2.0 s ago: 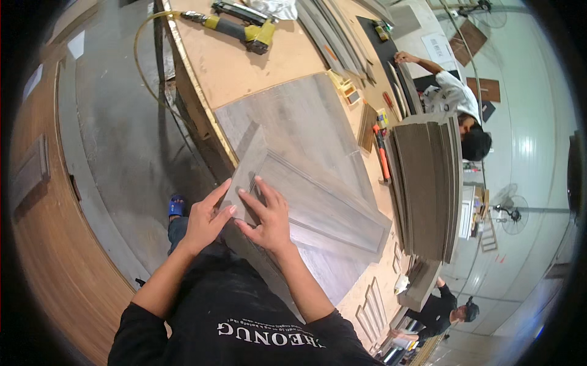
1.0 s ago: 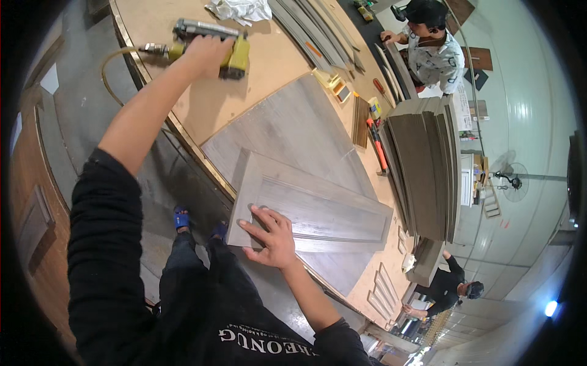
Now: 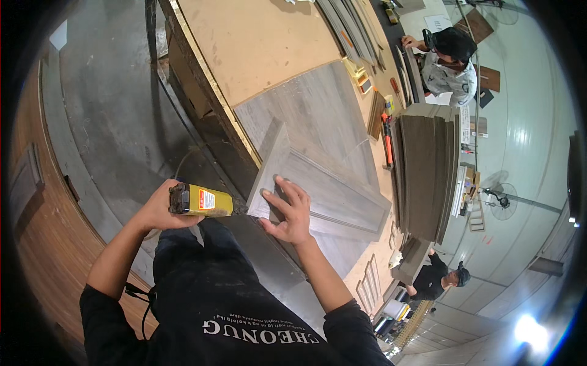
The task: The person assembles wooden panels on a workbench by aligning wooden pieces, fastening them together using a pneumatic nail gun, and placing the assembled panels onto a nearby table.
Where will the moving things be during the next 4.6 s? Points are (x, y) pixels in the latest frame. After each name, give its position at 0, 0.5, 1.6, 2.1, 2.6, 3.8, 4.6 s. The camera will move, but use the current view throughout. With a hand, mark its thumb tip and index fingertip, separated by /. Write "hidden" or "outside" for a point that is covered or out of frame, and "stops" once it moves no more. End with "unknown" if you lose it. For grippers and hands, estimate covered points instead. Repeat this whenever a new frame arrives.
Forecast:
grey wooden framed panel: (316, 189) (319, 189) (319, 190) (324, 193) (330, 195) (345, 229) (342, 236)
yellow pneumatic nail gun: (200, 201) (200, 201) (197, 200) (199, 201) (199, 190) (286, 28) (286, 28)
left hand: (201, 221)/(197, 201) (197, 221)/(190, 198) (195, 221)/(188, 193) (196, 219)/(190, 196) (198, 213)/(197, 190) (262, 245)/(268, 232) (257, 256)/(267, 242)

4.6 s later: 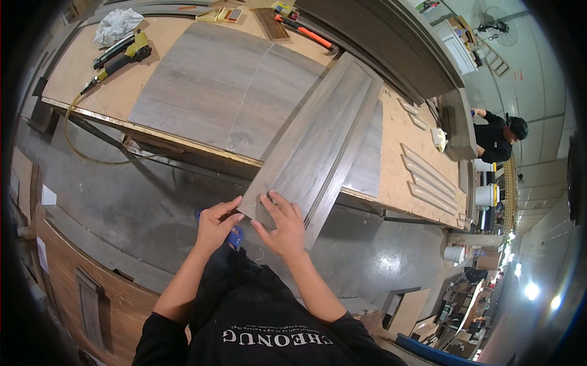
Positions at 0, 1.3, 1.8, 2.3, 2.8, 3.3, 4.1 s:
grey wooden framed panel: (316, 142) (324, 129) (327, 132) (325, 130) (324, 130) (325, 132) (327, 142)
yellow pneumatic nail gun: (124, 55) (124, 55) (132, 83) (195, 172) (199, 176) (200, 178) (132, 57)
left hand: (241, 218)/(240, 198) (140, 87)/(138, 73) (121, 104)/(133, 79) (190, 195)/(193, 173) (194, 196)/(197, 174) (194, 197)/(199, 179) (124, 69)/(131, 50)
right hand: (257, 223)/(265, 196) (258, 219)/(263, 195) (258, 221)/(261, 196) (257, 222)/(260, 197) (257, 221)/(260, 196) (257, 222)/(261, 197) (309, 228)/(318, 226)

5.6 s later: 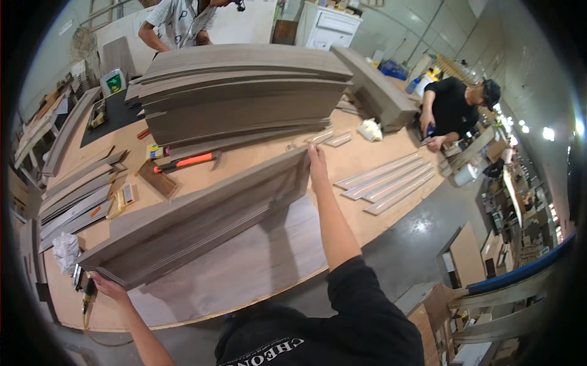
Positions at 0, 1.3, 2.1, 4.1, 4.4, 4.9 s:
grey wooden framed panel: (206, 220) (228, 253) (225, 250) (199, 260) (189, 265) (194, 265)
left hand: (92, 273)/(92, 264) (129, 311)/(127, 306) (127, 308)/(127, 308) (233, 286)/(221, 271) (205, 294)/(188, 275) (204, 293)/(188, 276)
right hand: (312, 144)/(306, 147) (327, 244)/(328, 232) (327, 237)/(330, 233) (209, 219)/(215, 217) (170, 230)/(174, 228) (180, 241)/(177, 228)

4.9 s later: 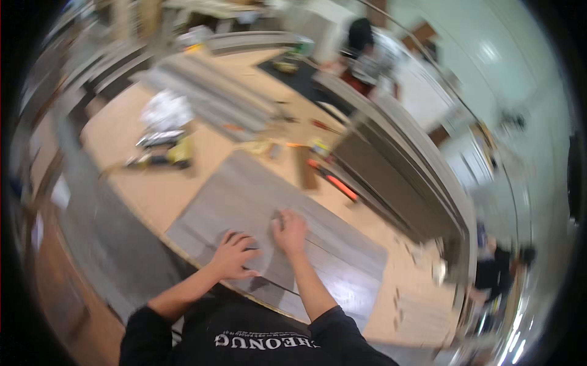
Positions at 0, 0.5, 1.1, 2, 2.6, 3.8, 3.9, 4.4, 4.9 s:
grey wooden framed panel: (271, 249) (304, 265) (303, 266) (310, 265) (285, 259) (273, 251) (272, 249) (262, 243) (269, 251)
yellow pneumatic nail gun: (168, 153) (168, 153) (168, 153) (168, 153) (168, 153) (168, 153) (168, 153) (160, 153) (160, 220)
left hand: (257, 274)/(260, 252) (334, 243)/(328, 240) (337, 243)/(329, 240) (340, 243)/(333, 240) (275, 287)/(284, 267) (190, 218)/(188, 217) (187, 219)/(185, 218) (156, 165)/(163, 145) (156, 240)/(156, 234)
right hand: (274, 222)/(281, 212) (329, 305)/(338, 296) (331, 308)/(339, 301) (348, 313)/(359, 306) (330, 253)/(343, 243) (373, 291)/(380, 295) (375, 287)/(379, 293) (298, 242)/(317, 229) (229, 230)/(240, 210)

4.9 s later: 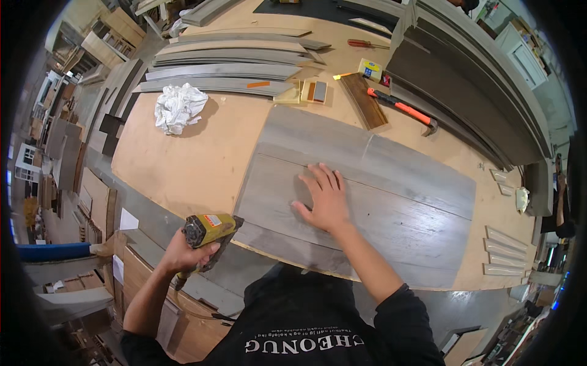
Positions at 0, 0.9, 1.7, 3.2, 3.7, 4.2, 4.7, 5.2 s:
grey wooden framed panel: (349, 212) (350, 217) (351, 215) (355, 214) (365, 217) (365, 220) (371, 224) (377, 221)
yellow pneumatic nail gun: (210, 231) (218, 227) (225, 188) (248, 215) (275, 260) (320, 265) (349, 271) (398, 276)
left hand: (216, 248)/(215, 239) (218, 240)/(214, 230) (219, 198)/(216, 193) (241, 229)/(239, 218) (264, 254)/(261, 244) (304, 272)/(292, 261) (331, 278)/(318, 268) (374, 286)/(365, 273)
right hand: (297, 204)/(304, 177) (297, 202)/(303, 176) (296, 202)/(302, 176) (393, 208)/(409, 186) (448, 240)/(464, 223) (451, 247)/(458, 230) (452, 249)/(458, 230) (451, 255)/(457, 234)

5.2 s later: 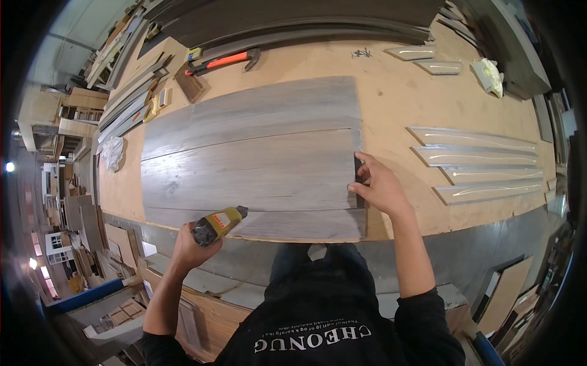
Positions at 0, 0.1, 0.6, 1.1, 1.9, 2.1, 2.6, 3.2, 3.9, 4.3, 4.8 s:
grey wooden framed panel: (243, 174) (246, 171) (243, 170) (242, 171) (239, 165) (238, 165) (234, 169) (234, 169) (234, 169) (234, 169) (233, 164)
yellow pneumatic nail gun: (218, 224) (219, 224) (267, 228) (247, 223) (305, 222) (308, 220) (301, 202) (342, 189) (319, 209) (227, 207) (293, 176)
left hand: (219, 239)/(210, 226) (222, 238)/(215, 227) (262, 243)/(255, 225) (252, 235)/(243, 224) (302, 237)/(298, 223) (304, 236)/(300, 223) (308, 227)/(299, 206) (306, 242)/(275, 197) (221, 260)/(225, 208) (242, 244)/(224, 207) (292, 192)/(288, 171)
right hand: (354, 189)/(361, 156) (353, 189)/(360, 157) (339, 142)/(343, 111) (341, 144)/(342, 112) (334, 141)/(337, 114) (333, 142)/(338, 115) (356, 138)/(360, 122) (352, 229)/(348, 204) (344, 229)/(338, 212) (240, 264)/(239, 222) (342, 186)/(349, 176)

